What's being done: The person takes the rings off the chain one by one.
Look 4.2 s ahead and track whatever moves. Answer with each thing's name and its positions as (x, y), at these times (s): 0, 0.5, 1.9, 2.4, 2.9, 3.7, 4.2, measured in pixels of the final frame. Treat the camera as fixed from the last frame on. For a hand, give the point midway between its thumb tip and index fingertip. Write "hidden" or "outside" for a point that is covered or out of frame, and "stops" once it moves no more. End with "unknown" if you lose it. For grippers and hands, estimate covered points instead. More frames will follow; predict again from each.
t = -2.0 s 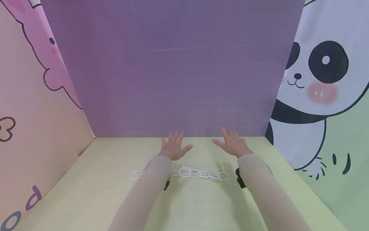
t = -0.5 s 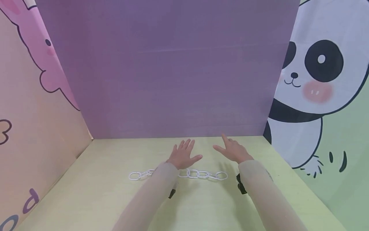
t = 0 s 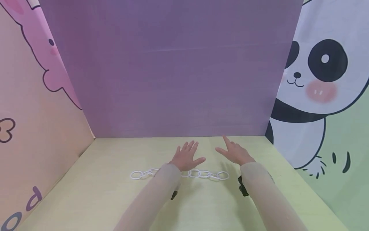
right hand: (226, 141) (228, 144) (227, 154) (227, 157) (226, 159) (227, 161) (227, 164)

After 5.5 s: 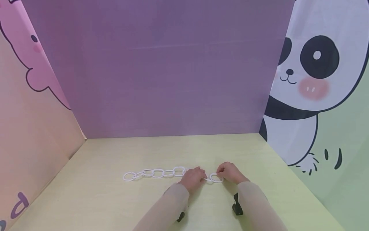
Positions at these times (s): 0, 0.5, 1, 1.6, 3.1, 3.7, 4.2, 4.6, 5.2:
white oval plastic ring: (216, 178) (214, 174) (212, 170) (209, 167) (205, 162) (205, 162) (205, 163) (209, 163) (212, 164)
white oval plastic ring: (208, 180) (208, 176) (207, 172) (205, 169) (200, 163) stops
left hand: (211, 176) (210, 171) (209, 169) (208, 167) (204, 161) stops
right hand: (223, 173) (222, 169) (220, 165) (218, 163) (213, 159) (213, 159) (213, 159) (217, 160) (220, 161)

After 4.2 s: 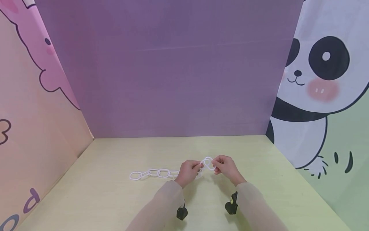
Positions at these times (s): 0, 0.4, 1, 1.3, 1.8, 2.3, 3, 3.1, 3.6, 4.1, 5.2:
white oval plastic ring: (210, 164) (214, 164) (218, 165) (220, 166) (223, 168) (226, 171) (228, 173) stops
right hand: (218, 161) (223, 161) (226, 162) (229, 163) (232, 165) (234, 168) (236, 171) (237, 172) stops

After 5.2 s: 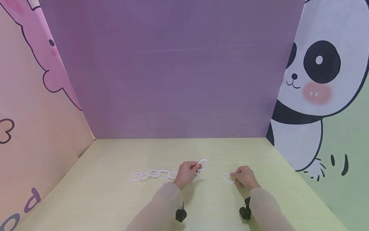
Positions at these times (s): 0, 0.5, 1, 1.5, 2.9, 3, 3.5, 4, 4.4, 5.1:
left hand: (207, 165) (207, 165) (207, 164) (206, 164) (205, 164) (205, 164) (206, 163) (206, 163) (205, 163) (199, 161)
right hand: (238, 174) (238, 163) (235, 153) (230, 146) (210, 150) (209, 151) (208, 157) stops

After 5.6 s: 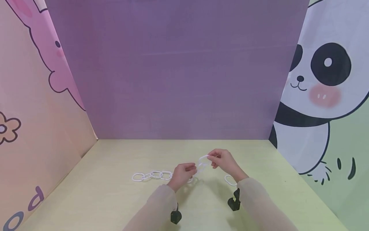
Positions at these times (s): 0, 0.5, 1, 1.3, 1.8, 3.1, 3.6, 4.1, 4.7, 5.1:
right hand: (213, 156) (214, 154) (215, 154) (216, 154) (215, 155) (210, 160) (210, 161) (209, 162) (210, 161) (216, 156)

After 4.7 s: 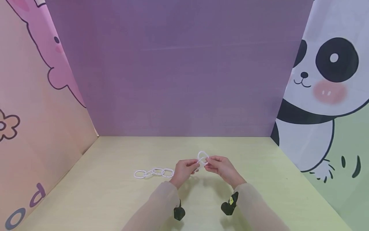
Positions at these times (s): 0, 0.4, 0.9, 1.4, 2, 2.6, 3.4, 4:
white oval plastic ring: (204, 158) (209, 153) (214, 151) (221, 152) (230, 154) (235, 157) (237, 163) (239, 169)
right hand: (212, 158) (218, 154) (224, 152) (231, 153) (239, 155) (244, 158) (247, 163) (248, 167)

